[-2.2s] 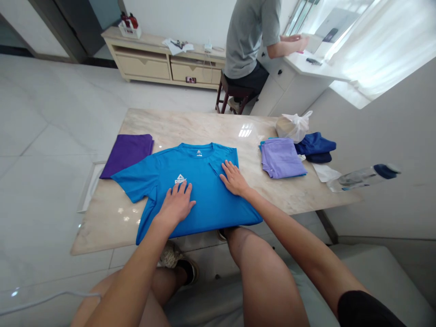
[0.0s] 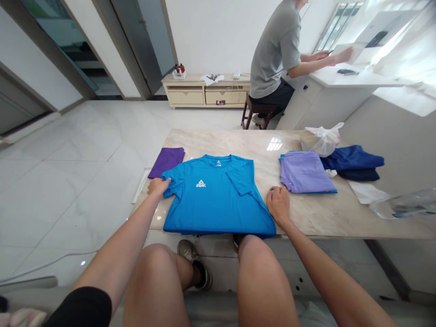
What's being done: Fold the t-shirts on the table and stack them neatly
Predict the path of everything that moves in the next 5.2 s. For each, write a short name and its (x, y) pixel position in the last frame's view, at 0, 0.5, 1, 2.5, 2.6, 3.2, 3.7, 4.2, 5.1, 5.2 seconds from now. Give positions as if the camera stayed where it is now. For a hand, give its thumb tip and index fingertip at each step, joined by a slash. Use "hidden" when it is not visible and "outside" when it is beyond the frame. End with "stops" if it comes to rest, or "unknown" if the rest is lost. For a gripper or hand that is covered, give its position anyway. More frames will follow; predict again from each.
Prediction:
left hand: (172, 178)/(168, 182) (194, 164)/(190, 160) (207, 186)/(206, 175) (216, 189)/(206, 184) (216, 188)/(207, 183) (178, 171)/(180, 175) (163, 174)/(162, 177) (172, 167)/(171, 163) (203, 173)/(203, 173) (204, 172)/(204, 173)

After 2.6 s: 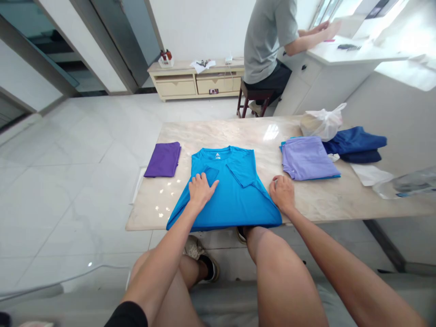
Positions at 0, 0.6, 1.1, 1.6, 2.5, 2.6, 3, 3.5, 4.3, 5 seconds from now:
left hand: (217, 182)/(207, 178) (175, 168)/(178, 172) (159, 172)/(159, 176) (168, 164)/(167, 160) (202, 168)/(202, 167) (202, 167)/(203, 168) (191, 160)/(195, 157) (194, 160)/(193, 159) (206, 171)/(207, 169) (215, 181)/(216, 171)
right hand: (274, 182)/(272, 182) (273, 182)/(272, 182) (273, 182)/(272, 183) (273, 182)/(272, 183) (273, 182)/(272, 183) (273, 182)/(272, 183) (273, 182)/(272, 183) (273, 182)/(272, 183) (273, 182)/(272, 183) (250, 186)/(248, 180)

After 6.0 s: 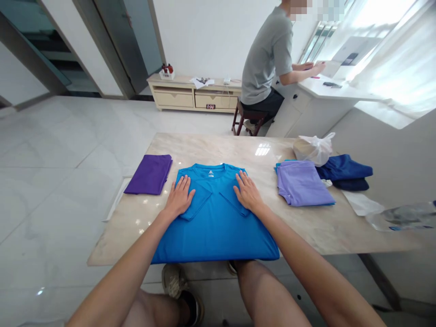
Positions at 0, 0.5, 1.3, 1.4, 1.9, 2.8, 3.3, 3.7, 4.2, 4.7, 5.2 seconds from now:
bright blue t-shirt: (214, 214) (215, 213) (215, 219) (215, 218) (215, 218) (215, 179) (216, 199) stops
left hand: (193, 189)/(190, 178) (203, 196)/(201, 182) (183, 196)/(182, 189) (183, 190)/(178, 183) (194, 201)/(186, 193) (188, 126)/(179, 129) (174, 212)/(181, 211) (169, 218)/(178, 216) (193, 233)/(195, 225) (201, 217)/(200, 218) (189, 180)/(182, 170)
right hand: (234, 187)/(236, 176) (229, 192)/(232, 179) (254, 196)/(250, 189) (253, 191)/(252, 184) (243, 198)/(242, 189) (256, 129)/(257, 127) (262, 207)/(255, 205) (266, 208)/(261, 208) (250, 222)/(244, 217) (240, 218)/(238, 218) (243, 182)/(247, 172)

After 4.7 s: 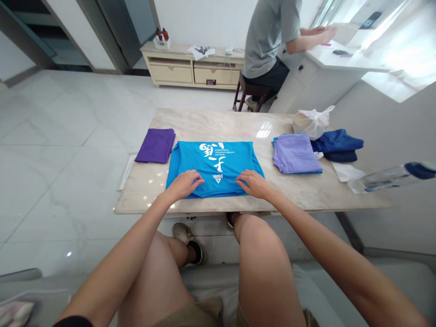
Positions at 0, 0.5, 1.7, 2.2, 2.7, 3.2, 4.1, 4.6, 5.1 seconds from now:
bright blue t-shirt: (215, 169) (216, 170) (212, 168) (214, 168) (218, 174) (222, 181) (210, 182) (210, 183) (206, 181)
left hand: (203, 179)/(202, 181) (191, 151)/(184, 143) (231, 177)/(234, 178) (265, 189)/(256, 177) (258, 188)/(257, 187) (256, 202)/(256, 201) (190, 185)/(191, 190) (187, 193)/(186, 186) (174, 197)/(174, 205)
right hand: (236, 181)/(235, 181) (241, 154)/(245, 145) (258, 164)/(257, 167) (267, 167)/(263, 168) (264, 164)/(263, 173) (263, 159)/(262, 161) (208, 149)/(206, 153) (205, 149)/(205, 149) (217, 150)/(214, 149)

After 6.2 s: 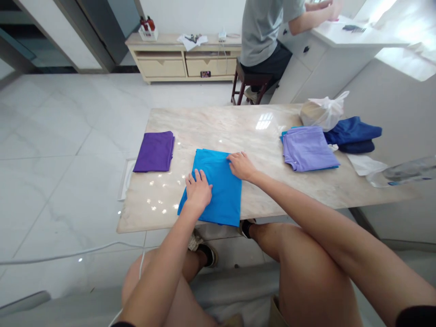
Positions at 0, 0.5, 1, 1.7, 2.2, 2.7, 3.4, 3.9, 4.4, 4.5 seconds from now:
bright blue t-shirt: (215, 188) (214, 187) (214, 185) (210, 190) (208, 192) (207, 193) (207, 169) (213, 175) (218, 189) (219, 190)
left hand: (209, 184)/(201, 170) (187, 194)/(182, 196) unknown
right hand: (228, 163)/(223, 158) (204, 150)/(205, 151) (225, 158)/(223, 154) (238, 180)/(241, 181) (231, 177)/(234, 183) (227, 184)/(238, 183) (240, 154)/(241, 158) (248, 143)/(250, 148) (241, 168)/(242, 168) (237, 176)/(244, 176)

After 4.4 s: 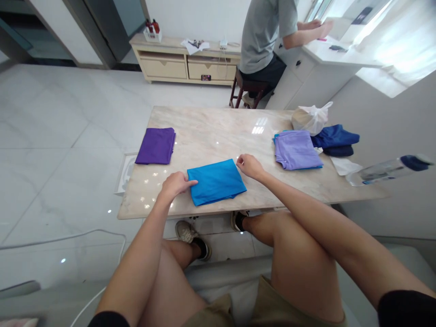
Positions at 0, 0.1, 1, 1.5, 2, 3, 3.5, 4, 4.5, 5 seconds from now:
bright blue t-shirt: (216, 182) (216, 182) (213, 182) (214, 186) (217, 188) (218, 192) (217, 202) (215, 213) (190, 217) (155, 171)
left hand: (201, 183)/(188, 188) (203, 192)/(188, 197) (197, 181)/(196, 174) (196, 195)/(196, 193) (201, 205)/(194, 206) (215, 209)/(211, 214) (219, 218)/(214, 222) (211, 223)/(206, 226) (165, 188)/(158, 192) (126, 144)/(123, 149)
right hand: (237, 164)/(238, 164) (234, 172)/(239, 172) (232, 193)/(238, 194) (228, 198)/(238, 202) (240, 190)/(247, 195) (242, 194)/(248, 202) (237, 200)/(237, 213) (230, 214)/(233, 222) (213, 175)/(214, 188) (175, 141)/(177, 153)

